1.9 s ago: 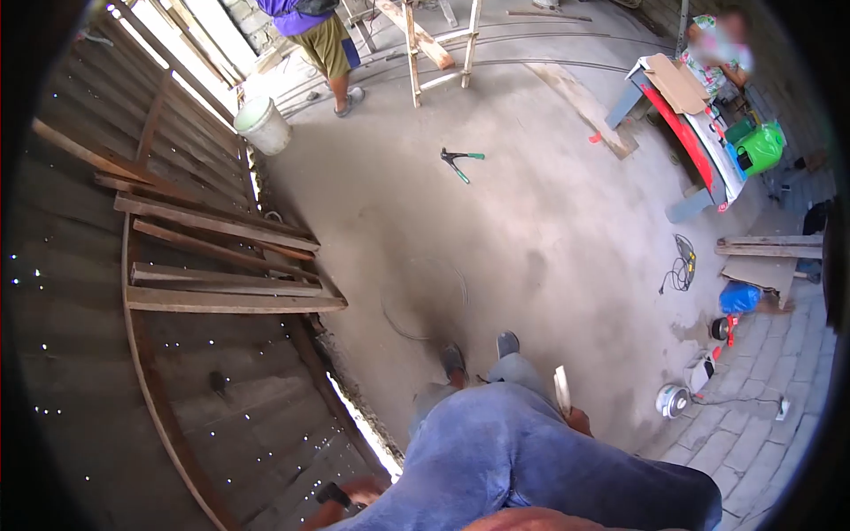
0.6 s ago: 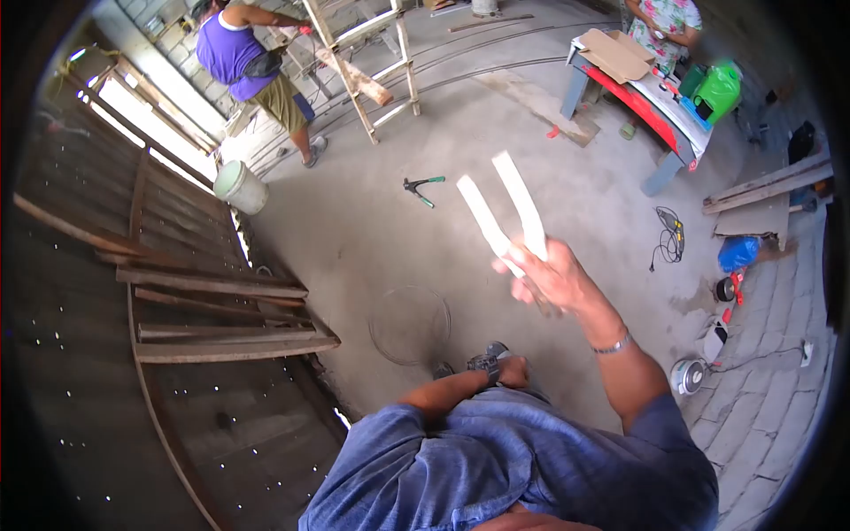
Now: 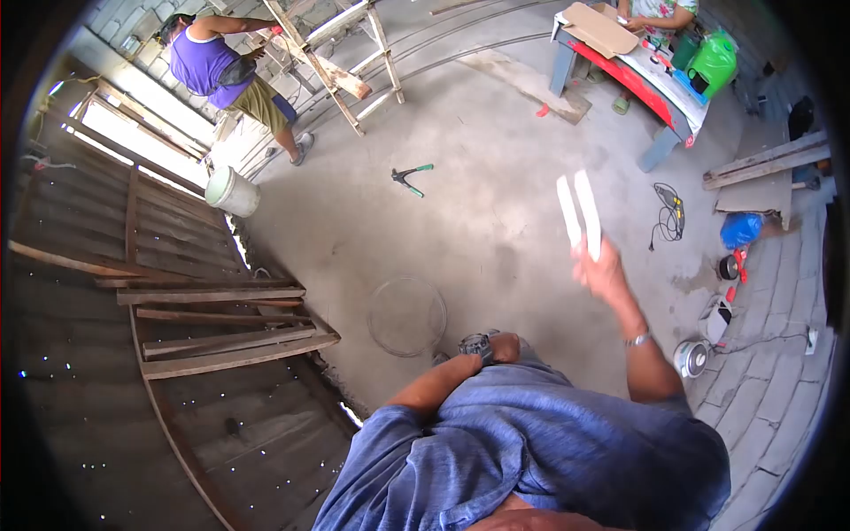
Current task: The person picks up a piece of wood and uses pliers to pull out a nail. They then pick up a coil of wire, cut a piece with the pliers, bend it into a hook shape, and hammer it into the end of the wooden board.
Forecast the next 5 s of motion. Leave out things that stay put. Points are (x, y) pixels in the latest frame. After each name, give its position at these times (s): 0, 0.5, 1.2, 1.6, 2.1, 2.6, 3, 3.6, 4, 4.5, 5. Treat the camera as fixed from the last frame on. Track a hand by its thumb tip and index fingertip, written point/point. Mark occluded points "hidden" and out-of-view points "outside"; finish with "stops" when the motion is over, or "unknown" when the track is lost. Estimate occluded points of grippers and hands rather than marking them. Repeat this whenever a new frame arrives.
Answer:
white-handled pliers: (584, 236) (584, 352) hidden hidden hidden (566, 364) (568, 350) (572, 339) (553, 342) (551, 354) (550, 357)
left hand: (516, 362)/(506, 360) (521, 345)/(520, 340) (528, 333)/(525, 334) (525, 354)/(521, 349) (519, 372)/(515, 366) (514, 368)/(514, 364) (510, 377)/(507, 372) (480, 370)/(490, 370) (501, 364)/(497, 358) (500, 360)/(496, 357) (500, 370)/(497, 362)
right hand: (582, 245)/(582, 250) (579, 364)/(582, 367) unknown

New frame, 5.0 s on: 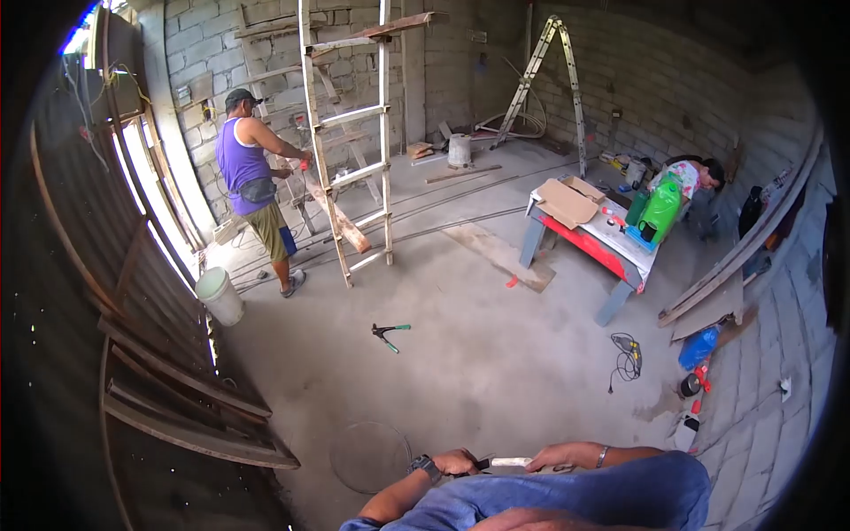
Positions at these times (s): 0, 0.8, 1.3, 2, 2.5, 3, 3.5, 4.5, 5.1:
white-handled pliers: (521, 463) (474, 460) (376, 485) (376, 485) (376, 485) (376, 485) (376, 485) hidden hidden
long wooden board: (199, 439) (199, 439) (199, 439) (199, 439) (168, 427) (153, 383) (202, 376) (150, 326) (173, 330)
short piece of thin wire: hidden hidden hidden (329, 409) (335, 393) (312, 380) (414, 404) hidden (220, 350)
left hand: (477, 477)/(473, 473) (429, 467)/(426, 469) (352, 462)/(350, 459) (249, 449)/(243, 448) (168, 422)/(161, 428) (168, 396)/(165, 391) (101, 312)/(114, 304) (128, 326)/(145, 309) (147, 321)/(168, 310)
right hand: (526, 472)/(530, 478) (481, 462)/(494, 469) (389, 432)/(395, 442) (319, 377)/(316, 383) (328, 375)/(329, 383) (308, 389)/(311, 392) (402, 414)/(401, 418) (292, 375)/(292, 374) (239, 397)/(248, 384)

